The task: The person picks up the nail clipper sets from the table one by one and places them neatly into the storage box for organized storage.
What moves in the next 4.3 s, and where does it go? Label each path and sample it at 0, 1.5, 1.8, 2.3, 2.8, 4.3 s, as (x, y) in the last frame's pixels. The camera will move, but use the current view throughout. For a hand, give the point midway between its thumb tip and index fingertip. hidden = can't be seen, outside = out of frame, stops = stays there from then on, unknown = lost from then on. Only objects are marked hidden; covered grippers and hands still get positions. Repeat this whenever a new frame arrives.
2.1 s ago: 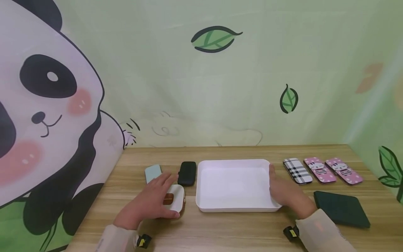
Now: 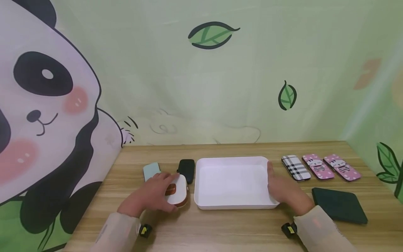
white and brown square case: (173, 190) (202, 170) (209, 171) (213, 171) (213, 172) (215, 175)
left hand: (179, 185) (204, 167) (211, 168) (216, 168) (217, 169) (218, 174)

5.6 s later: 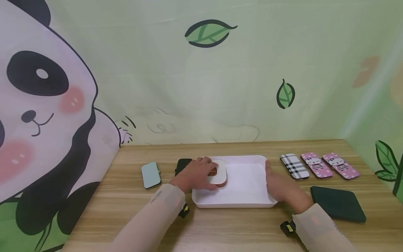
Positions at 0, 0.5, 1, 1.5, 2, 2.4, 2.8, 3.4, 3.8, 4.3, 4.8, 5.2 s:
small black case: (183, 167) (183, 167) (183, 167) (183, 167) (183, 167) (186, 170) (186, 169) (186, 171) (185, 173) (181, 164) (190, 159) (208, 159)
left hand: (215, 174) (211, 169) (202, 163) (194, 163) (190, 167) (188, 167) (189, 167) (189, 169) (187, 170) (182, 160) (189, 156) (205, 156)

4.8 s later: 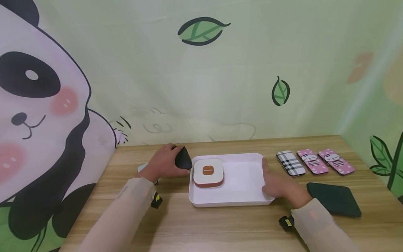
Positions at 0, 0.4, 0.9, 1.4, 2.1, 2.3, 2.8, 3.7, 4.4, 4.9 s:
small black case: (182, 159) (199, 158) (215, 160) (229, 164) (242, 168) (245, 171) (251, 173) (255, 172) (258, 174) (258, 176)
left hand: (186, 156) (201, 155) (216, 156) (229, 161) (240, 166) (242, 168) (247, 171) (251, 171) (253, 173) (252, 176)

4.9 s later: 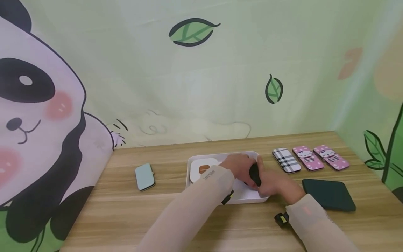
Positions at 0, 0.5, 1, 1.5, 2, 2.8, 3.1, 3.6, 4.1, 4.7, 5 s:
left hand: (248, 174) (247, 175) (246, 174) (246, 172) (246, 166) (226, 155) (215, 155) (191, 151) (170, 158) (159, 165) (153, 170)

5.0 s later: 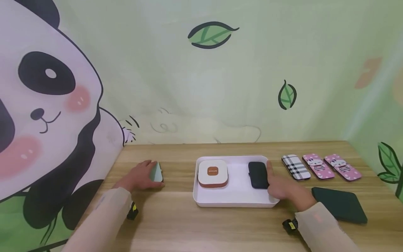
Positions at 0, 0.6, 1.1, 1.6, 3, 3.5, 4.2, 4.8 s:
light blue case: (155, 173) (155, 173) (156, 175) (156, 175) (160, 174) (172, 168) (186, 162) (198, 158)
left hand: (162, 168) (161, 169) (162, 171) (162, 171) (167, 169) (178, 164) (190, 158) (200, 155)

